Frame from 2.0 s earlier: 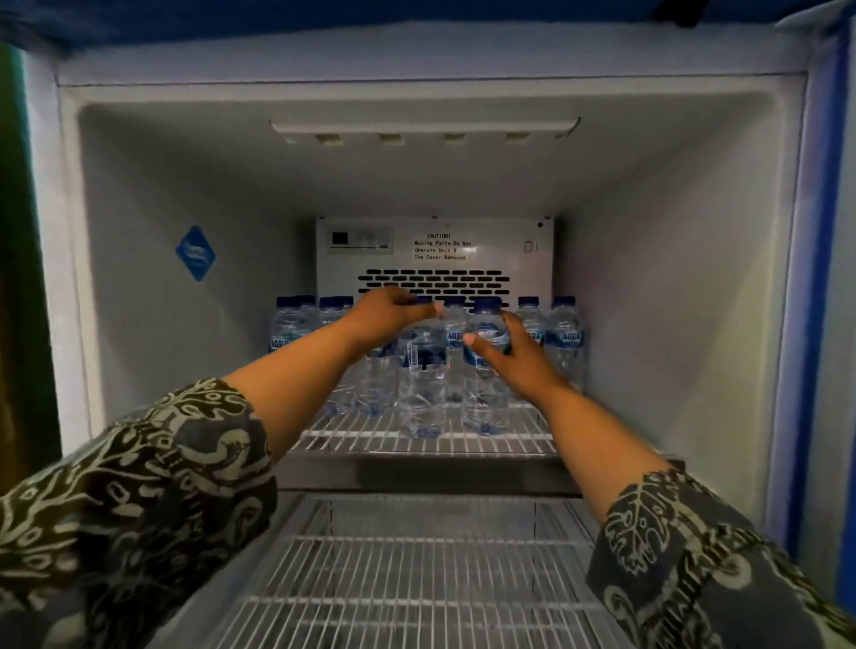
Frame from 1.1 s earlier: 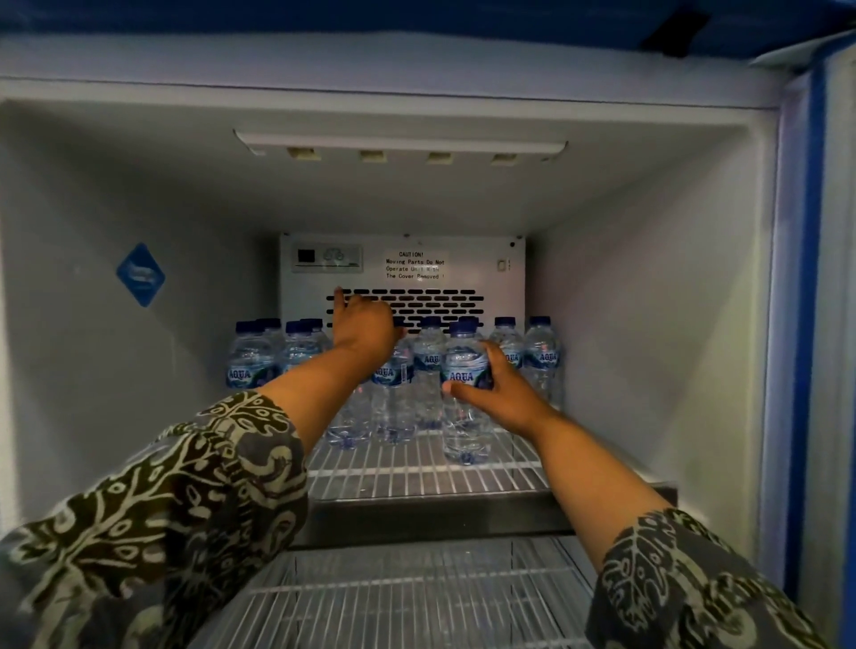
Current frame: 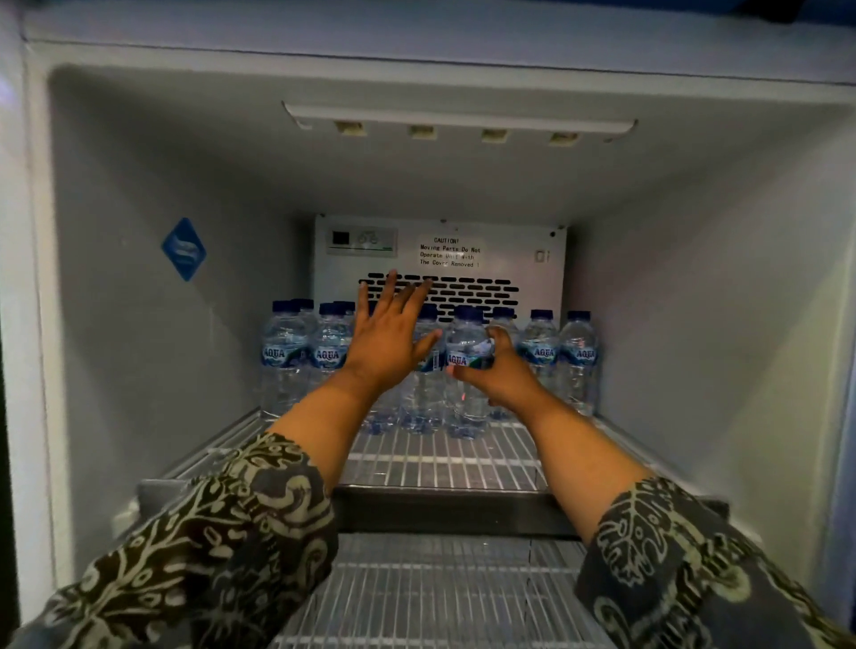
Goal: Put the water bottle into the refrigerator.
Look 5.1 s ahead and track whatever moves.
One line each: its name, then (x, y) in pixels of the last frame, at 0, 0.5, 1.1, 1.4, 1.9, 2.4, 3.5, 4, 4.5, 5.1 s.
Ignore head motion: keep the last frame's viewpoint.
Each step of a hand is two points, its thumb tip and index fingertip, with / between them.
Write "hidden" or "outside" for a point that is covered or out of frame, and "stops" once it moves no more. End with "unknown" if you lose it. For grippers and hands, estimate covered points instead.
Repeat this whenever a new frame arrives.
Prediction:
left hand: (442, 325)/(424, 273) (447, 314)/(429, 302) (427, 360)/(420, 297) (426, 366)/(420, 297) (432, 360)/(420, 299) (376, 547)/(354, 454) unknown
right hand: (447, 367)/(480, 329) (456, 377)/(484, 340) (452, 390)/(477, 351) (452, 392)/(475, 354) (453, 399)/(473, 382) (446, 522)/(474, 435) unknown

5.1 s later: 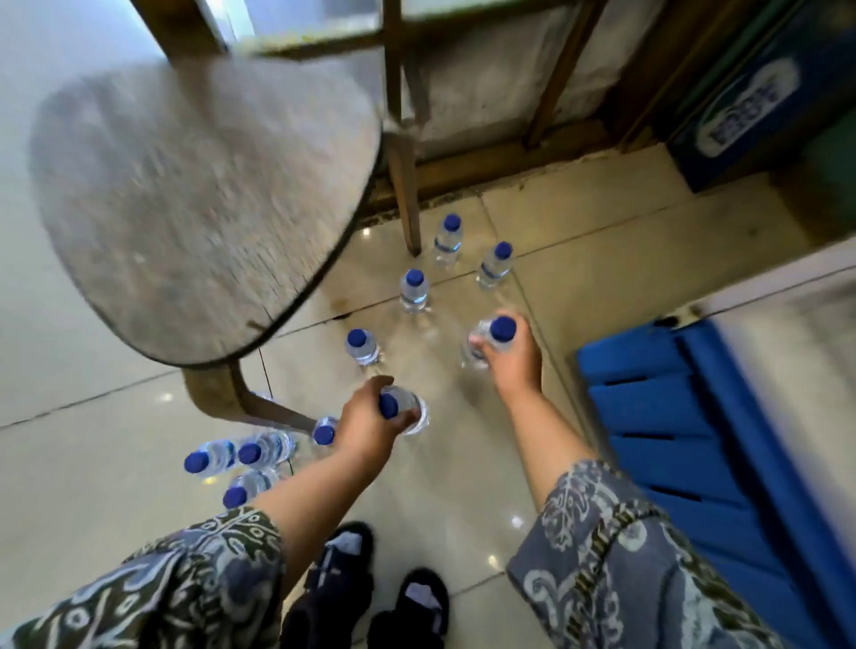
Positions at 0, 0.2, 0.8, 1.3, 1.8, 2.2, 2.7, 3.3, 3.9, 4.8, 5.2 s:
small water bottle with blue cap: (403, 408) (453, 396) hidden hidden hidden hidden hidden hidden hidden hidden hidden
small water bottle with blue cap: (488, 341) (691, 363) hidden hidden hidden hidden hidden hidden hidden hidden hidden
left hand: (420, 412)/(391, 379) (520, 411)/(449, 348) unknown
right hand: (472, 340)/(495, 318) (610, 365)/(651, 307) unknown

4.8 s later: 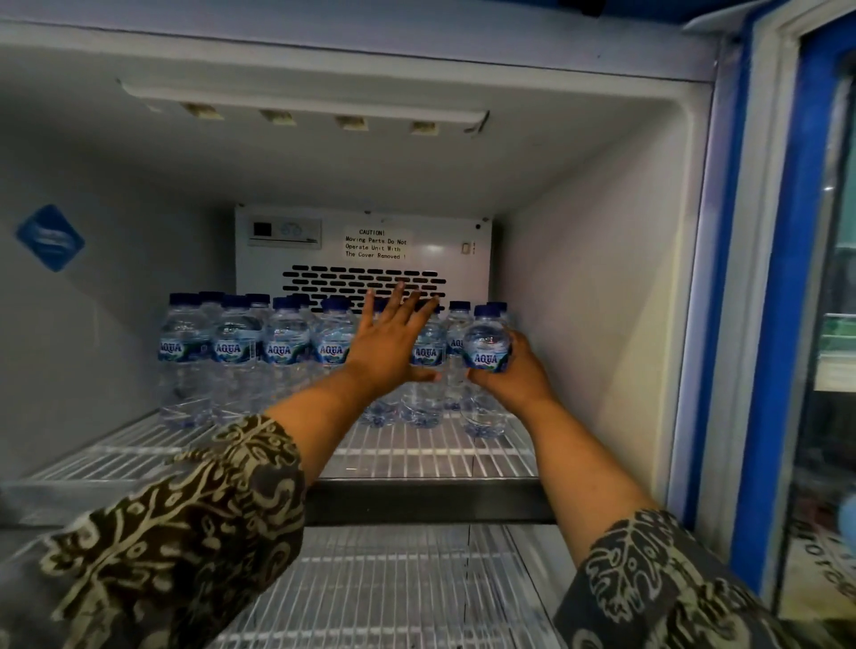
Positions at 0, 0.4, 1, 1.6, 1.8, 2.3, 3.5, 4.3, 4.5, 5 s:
small water bottle with blue cap: (487, 369) (485, 366) (466, 363) stops
left hand: (443, 371)/(434, 291) (433, 370)/(427, 289) (433, 369)/(426, 289) (428, 370)/(423, 292) (433, 371)/(424, 293) (386, 516)/(363, 415) unknown
right hand: (462, 374)/(491, 329) (467, 378)/(478, 353) (451, 375)/(467, 347) (457, 391)/(481, 354) (452, 384)/(478, 352) (462, 493)/(496, 445) unknown

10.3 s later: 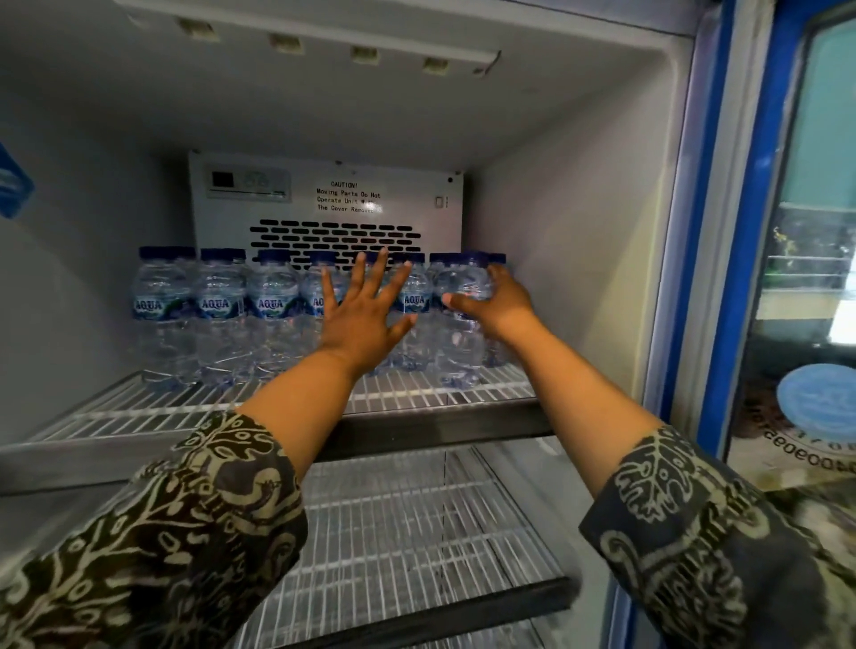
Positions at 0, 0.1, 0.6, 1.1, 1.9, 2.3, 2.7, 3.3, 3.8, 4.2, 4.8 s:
small water bottle with blue cap: (464, 321) (486, 319) (503, 318) (505, 316) (513, 314) stops
left hand: (414, 309)/(404, 255) (410, 312)/(399, 257) (410, 321)/(397, 267) (413, 322)/(399, 270) (411, 370)/(394, 308) outside unknown
right hand: (445, 295)/(486, 260) (462, 298)/(497, 262) (483, 299)/(512, 271) (488, 308)/(516, 241) (458, 391)/(484, 333) outside/(436, 608) unknown

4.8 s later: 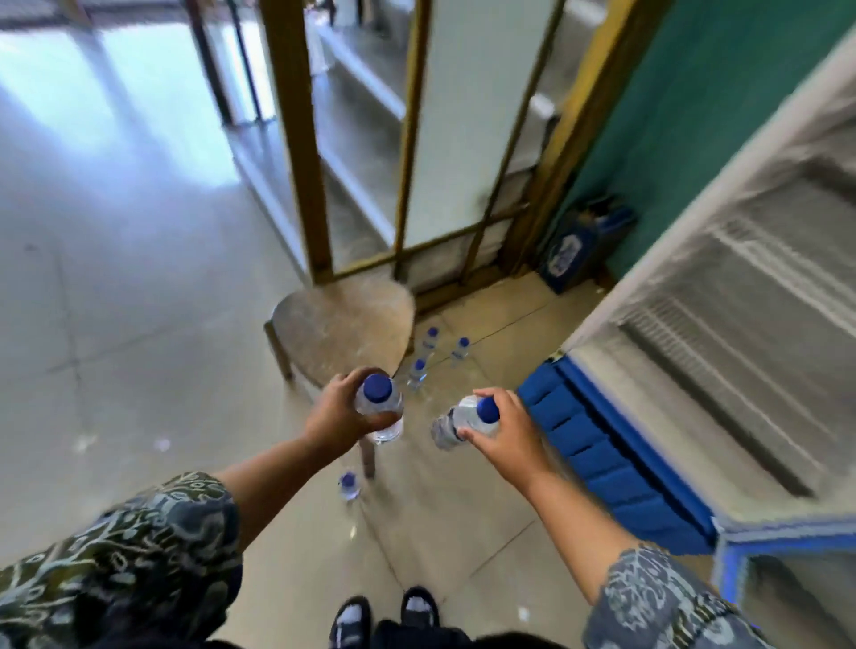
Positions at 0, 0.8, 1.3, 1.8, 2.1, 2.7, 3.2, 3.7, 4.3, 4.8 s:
small water bottle with blue cap: (380, 405) outside outside outside outside outside outside outside outside outside
small water bottle with blue cap: (465, 420) outside outside outside outside outside outside stops
left hand: (403, 418)/(386, 377) outside outside outside outside outside outside outside outside outside
right hand: (459, 432)/(472, 399) outside outside outside outside outside outside outside outside outside

